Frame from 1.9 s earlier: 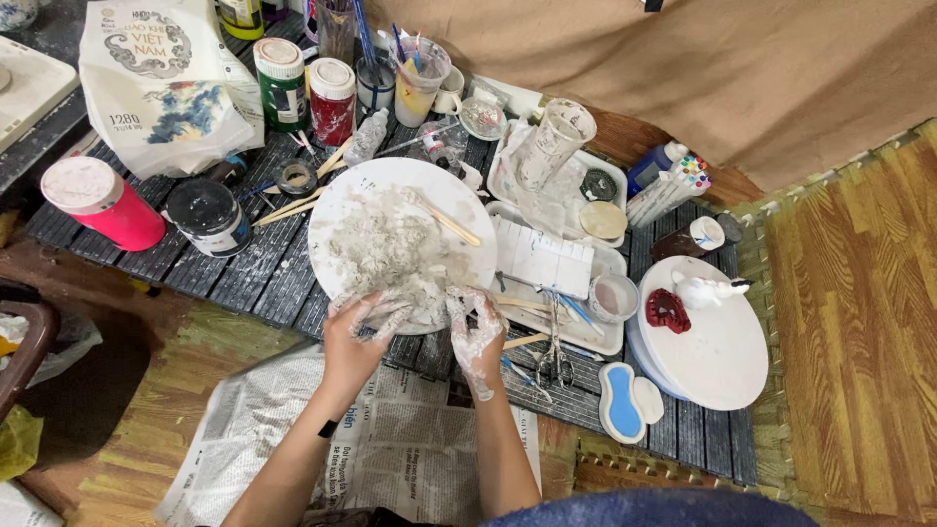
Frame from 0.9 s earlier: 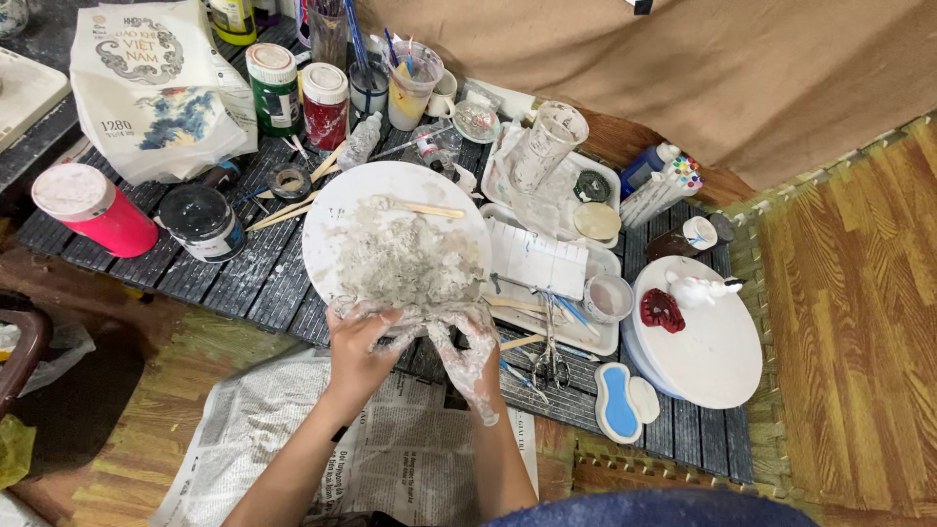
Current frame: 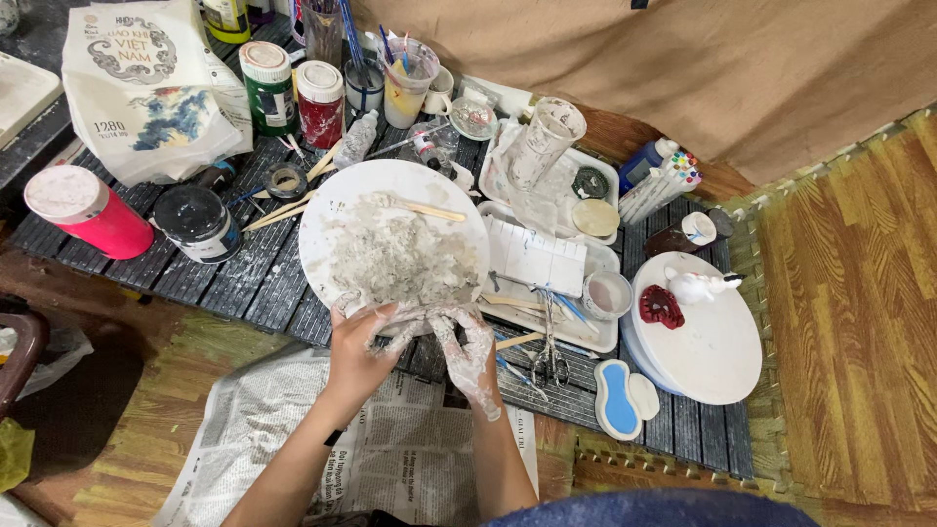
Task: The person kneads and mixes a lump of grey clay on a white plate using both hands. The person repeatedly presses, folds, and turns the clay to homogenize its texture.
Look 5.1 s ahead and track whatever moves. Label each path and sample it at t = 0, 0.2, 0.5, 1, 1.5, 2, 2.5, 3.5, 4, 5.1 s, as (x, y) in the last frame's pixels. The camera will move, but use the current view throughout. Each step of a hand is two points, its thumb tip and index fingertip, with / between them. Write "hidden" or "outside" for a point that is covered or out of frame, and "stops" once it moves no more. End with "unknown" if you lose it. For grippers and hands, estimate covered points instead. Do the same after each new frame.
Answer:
lump of grey clay: (411, 300) (412, 300) (414, 300) (411, 296) (424, 296) (426, 297) (419, 295) (419, 292) (405, 284) (392, 278)
left hand: (399, 341)/(397, 309) (397, 342)/(396, 310) (408, 341)/(397, 308) (398, 328)/(387, 299) (414, 340)/(407, 282) (409, 337)/(403, 285) (401, 343)/(399, 296) (411, 330)/(411, 309) (382, 324)/(364, 278) (362, 275)/(342, 245)
right hand: (434, 322)/(433, 312) (435, 323)/(433, 313) (436, 324)/(434, 318) (431, 323)/(435, 306) (423, 318)/(455, 270) (428, 311)/(436, 278) (432, 333)/(468, 264) (447, 318)/(467, 281) (429, 316)/(457, 273) (393, 330)/(420, 268)

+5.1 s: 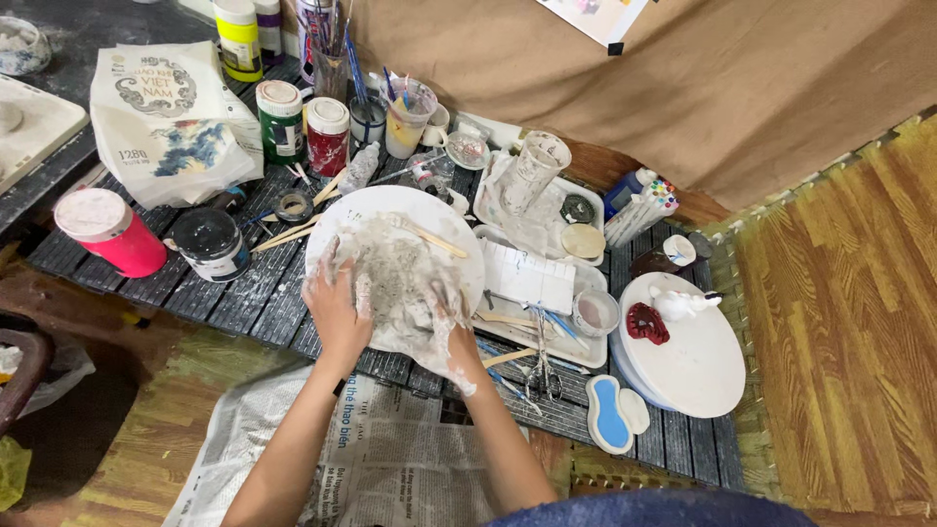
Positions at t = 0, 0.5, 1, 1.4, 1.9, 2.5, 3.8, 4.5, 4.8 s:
lump of grey clay: (398, 290) (394, 277) (402, 275) (399, 273) (399, 272) (398, 273) (405, 284) (375, 287) (368, 284)
left hand: (370, 286)/(352, 259) (377, 290)/(356, 263) (383, 297)/(365, 264) (384, 298)/(364, 264) (386, 291)/(366, 264) (383, 288)/(364, 262) (413, 312)/(378, 268) (323, 339)/(325, 268) (302, 339)/(313, 275)
right hand: (398, 340)/(424, 280) (398, 303)/(420, 284) (436, 272)/(445, 249) (487, 260)/(481, 256) (433, 254)/(445, 252) (455, 252)/(462, 256) (417, 281)/(420, 258) (363, 286)/(364, 269) (343, 286)/(358, 280)

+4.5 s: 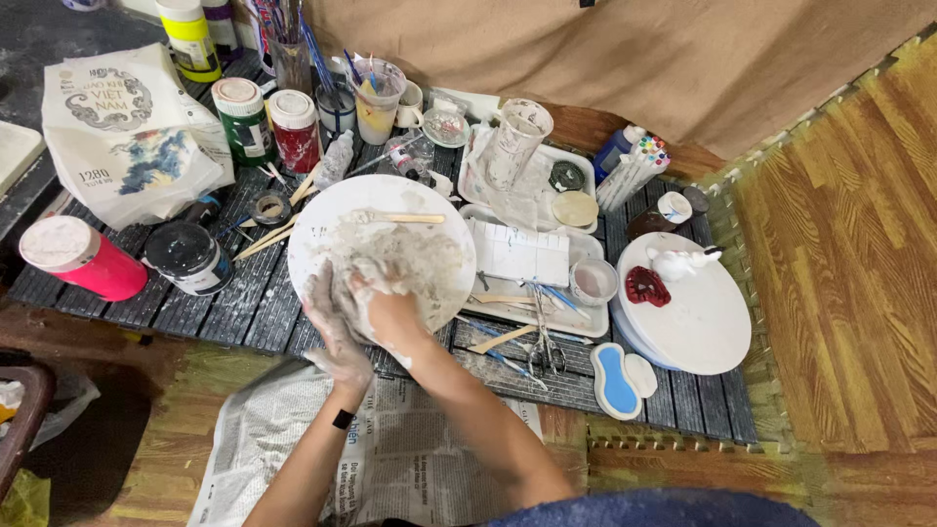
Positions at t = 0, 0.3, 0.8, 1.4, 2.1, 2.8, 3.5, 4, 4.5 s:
lump of grey clay: (360, 288) (353, 286) (367, 289) (403, 292) (402, 288) (391, 295) (382, 293) (378, 293) (372, 293)
left hand: (310, 351)/(305, 275) (287, 354)/(293, 284) (291, 345)/(294, 284) (401, 314)/(399, 270) (415, 293)/(396, 262) (395, 323)/(374, 258) (376, 303)/(359, 265) (374, 311)/(352, 271) (367, 305)/(355, 271)
right hand: (349, 288)/(348, 270) (327, 291)/(344, 282) (343, 297)/(340, 260) (447, 269)/(434, 260) (469, 269)/(441, 260) (398, 307)/(404, 272) (393, 289)/(390, 266) (380, 299)/(389, 254) (389, 294)/(384, 266)

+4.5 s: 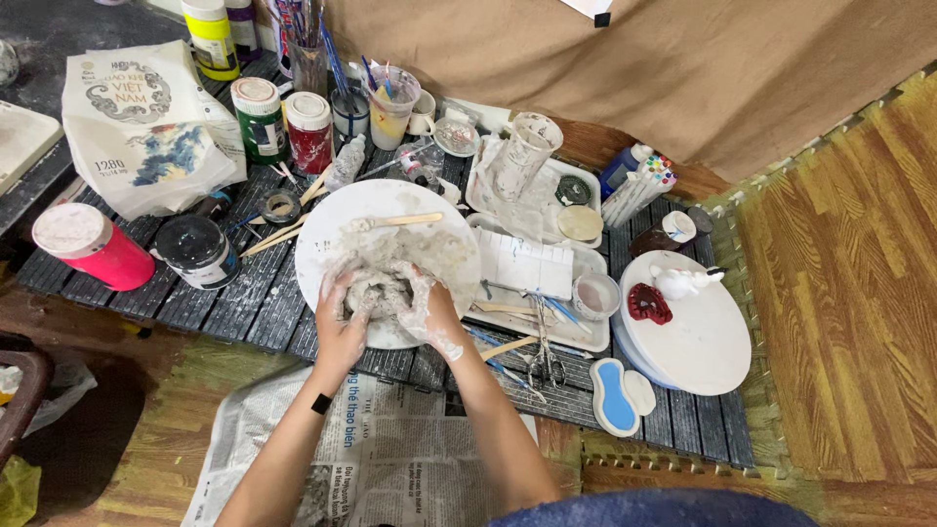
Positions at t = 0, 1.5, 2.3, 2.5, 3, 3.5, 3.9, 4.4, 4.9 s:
lump of grey clay: (378, 293) (415, 287) (406, 287) (406, 291) (413, 298) (413, 312) (417, 315) (419, 317) (415, 309)
left hand: (372, 304)/(362, 270) (410, 305)/(413, 273) (375, 279)/(365, 252) (374, 303)/(357, 271) (401, 328)/(397, 299) (418, 323)/(405, 290) (407, 331)/(409, 299) (405, 326)/(397, 311) (404, 328)/(385, 290)
right hand: (394, 295)/(391, 267) (432, 294)/(432, 276) (456, 280)/(442, 272) (451, 282)/(438, 279) (437, 298)/(432, 283) (434, 308)/(426, 300) (435, 334)/(417, 307) (441, 325)/(425, 309) (432, 321)/(426, 295)

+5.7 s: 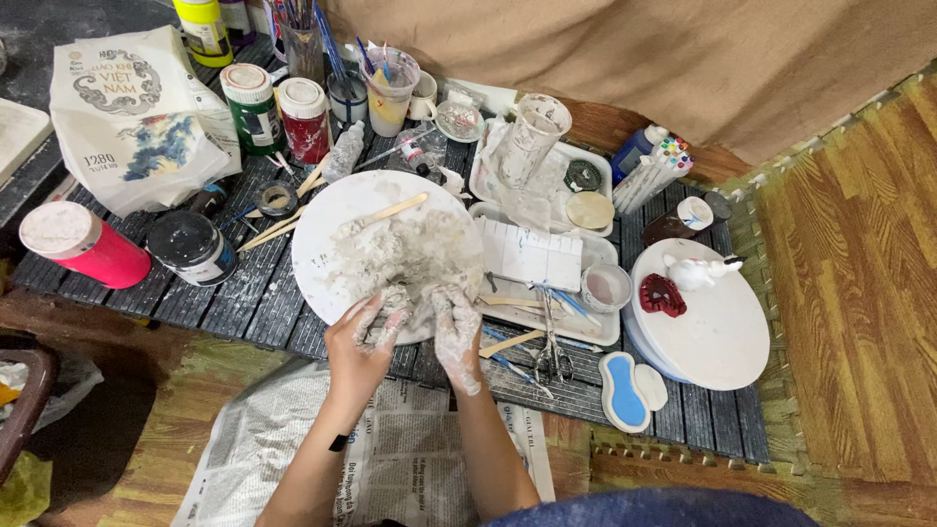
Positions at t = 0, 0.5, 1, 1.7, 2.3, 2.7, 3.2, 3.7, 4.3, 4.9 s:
right hand: (435, 300)/(425, 289) (433, 286)/(450, 248) (431, 285)/(448, 255) (440, 265)/(454, 238) (432, 268)/(450, 239) (431, 266)/(448, 239) (427, 274)/(446, 246) (418, 279)/(422, 256) (428, 274)/(421, 259) (443, 272)/(427, 268)

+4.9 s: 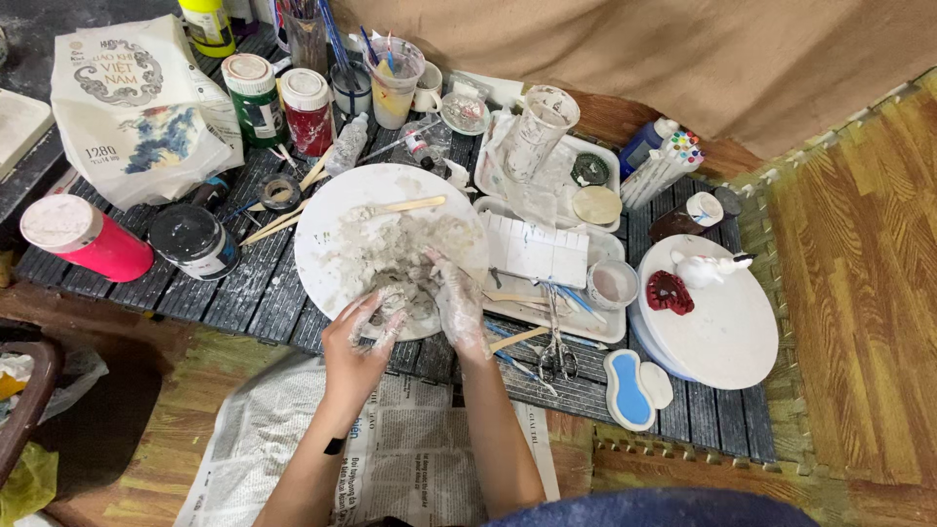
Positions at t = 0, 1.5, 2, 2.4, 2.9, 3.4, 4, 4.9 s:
lump of grey clay: (406, 291) (404, 292) (411, 302) (411, 309) (408, 310) (419, 310) (410, 303) (419, 307)
left hand: (399, 319)/(385, 294) (366, 315)/(365, 290) (406, 334)/(401, 312) (396, 338)/(390, 310) (404, 327)/(394, 300) (414, 333)/(408, 306) (398, 324)/(397, 299) (409, 325)/(398, 300)
right hand: (447, 267)/(431, 263) (433, 300)/(438, 283) (422, 322)/(416, 299) (421, 320)/(418, 306) (428, 317)/(419, 303) (431, 325)/(429, 314) (440, 319)/(442, 308) (425, 312)/(422, 296)

